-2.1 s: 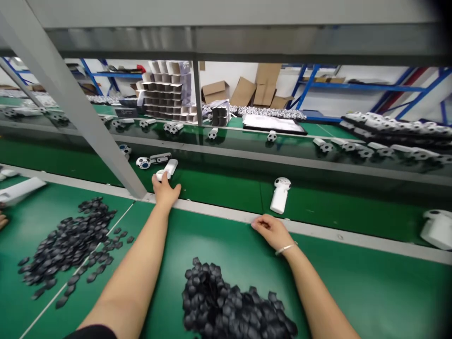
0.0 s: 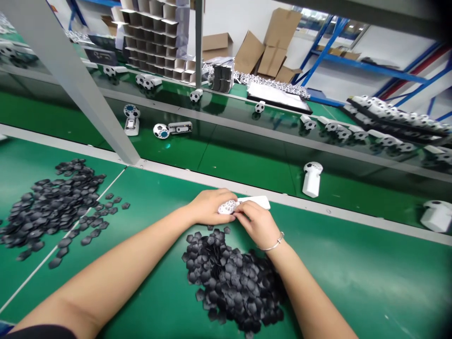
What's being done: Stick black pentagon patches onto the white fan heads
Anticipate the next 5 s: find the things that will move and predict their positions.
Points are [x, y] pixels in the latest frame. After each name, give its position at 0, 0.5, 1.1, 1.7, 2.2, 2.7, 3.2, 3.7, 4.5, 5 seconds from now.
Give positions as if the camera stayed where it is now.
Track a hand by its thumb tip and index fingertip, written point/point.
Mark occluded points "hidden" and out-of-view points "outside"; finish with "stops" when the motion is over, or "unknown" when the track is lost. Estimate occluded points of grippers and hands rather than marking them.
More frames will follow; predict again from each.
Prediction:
white handheld fan with soccer-ball head: [242, 204] [237, 191] [232, 196] [227, 186] [212, 185] [208, 195] [208, 193] [205, 192] [204, 204] [205, 205]
left hand: [234, 218]/[238, 202] [234, 208]/[230, 193] [232, 227]/[235, 203] [225, 207]/[229, 193] [228, 213]/[232, 192] [232, 226]/[228, 204] [228, 216]/[230, 204] [228, 211]/[230, 188] [225, 217]/[231, 194] [224, 217]/[231, 197]
right hand: [237, 213]/[233, 213] [230, 229]/[225, 226] [237, 218]/[236, 222] [224, 226]/[221, 227] [221, 225]/[215, 223] [232, 213]/[225, 215] [229, 224]/[228, 227] [226, 238]/[219, 234] [227, 213]/[221, 213] [226, 211]/[230, 210]

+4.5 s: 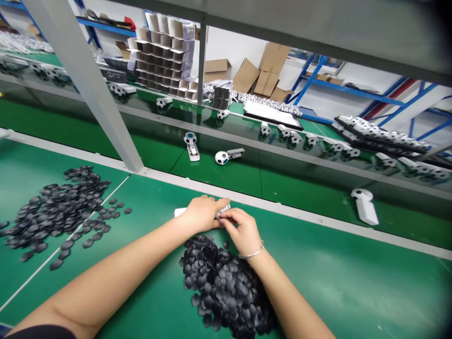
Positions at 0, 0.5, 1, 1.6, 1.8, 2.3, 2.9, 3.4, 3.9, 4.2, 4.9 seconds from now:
white handheld fan with soccer-ball head: [203, 212] [203, 213] [202, 196] [207, 161] stops
white handheld fan with soccer-ball head: [230, 155] [230, 155] [230, 155] [230, 155] [252, 149] [240, 159] [270, 202] [274, 217] [271, 230] [272, 227] [265, 220]
left hand: [222, 224]/[228, 202] [222, 224]/[228, 204] [203, 204]/[206, 190] [195, 162]/[190, 155] [194, 162]/[190, 156] [228, 193]/[230, 172] [232, 219]/[241, 208] [229, 221]/[234, 208] [227, 233]/[234, 216] [230, 239]/[236, 219] [228, 222]/[232, 211]
right hand: [224, 219]/[219, 218] [223, 217]/[227, 216] [243, 210]/[240, 208] [246, 188]/[248, 186] [240, 173]/[247, 160] [236, 179]/[245, 167] [227, 249]/[222, 244] [243, 224]/[239, 224] [237, 228]/[237, 232] [234, 227]/[232, 231] [242, 262]/[236, 261]

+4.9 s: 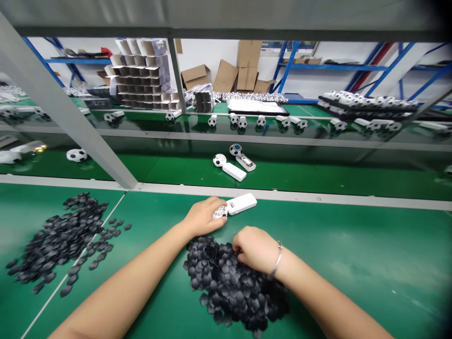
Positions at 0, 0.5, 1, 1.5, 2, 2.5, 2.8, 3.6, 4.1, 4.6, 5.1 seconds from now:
white handheld fan with soccer-ball head: [233, 206] [233, 203] [234, 203] [233, 202] [226, 200] [226, 201] [223, 201] [209, 198] [206, 207] [205, 206] [200, 201]
left hand: [225, 219]/[227, 207] [227, 217]/[227, 203] [227, 217]/[227, 202] [225, 214]/[226, 201] [226, 224]/[229, 205] [224, 229]/[230, 209] [224, 227]/[230, 207] [226, 218]/[216, 202] [224, 230]/[225, 211] [227, 229]/[225, 213] [222, 216]/[220, 199]
right hand: [243, 254]/[238, 255] [241, 231]/[240, 236] [236, 230]/[233, 233] [236, 232]/[232, 234] [235, 224]/[228, 226] [231, 220]/[226, 221] [229, 222]/[223, 225] [230, 233]/[228, 239] [230, 222]/[225, 221] [231, 224]/[232, 225] [227, 238]/[228, 240]

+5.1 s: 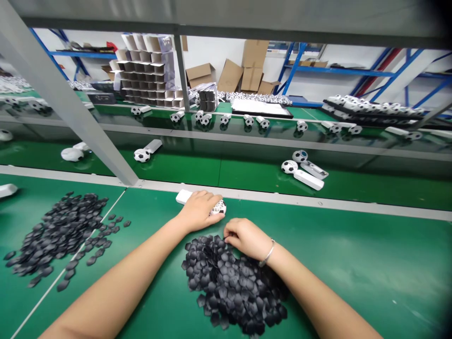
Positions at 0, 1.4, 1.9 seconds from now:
white handheld fan with soccer-ball head: [201, 202] [204, 215] [204, 162]
left hand: [222, 217]/[221, 200] [209, 227]/[218, 196] [199, 166]/[196, 162]
right hand: [227, 240]/[227, 242] [229, 213]/[234, 214] [232, 209]/[235, 212]

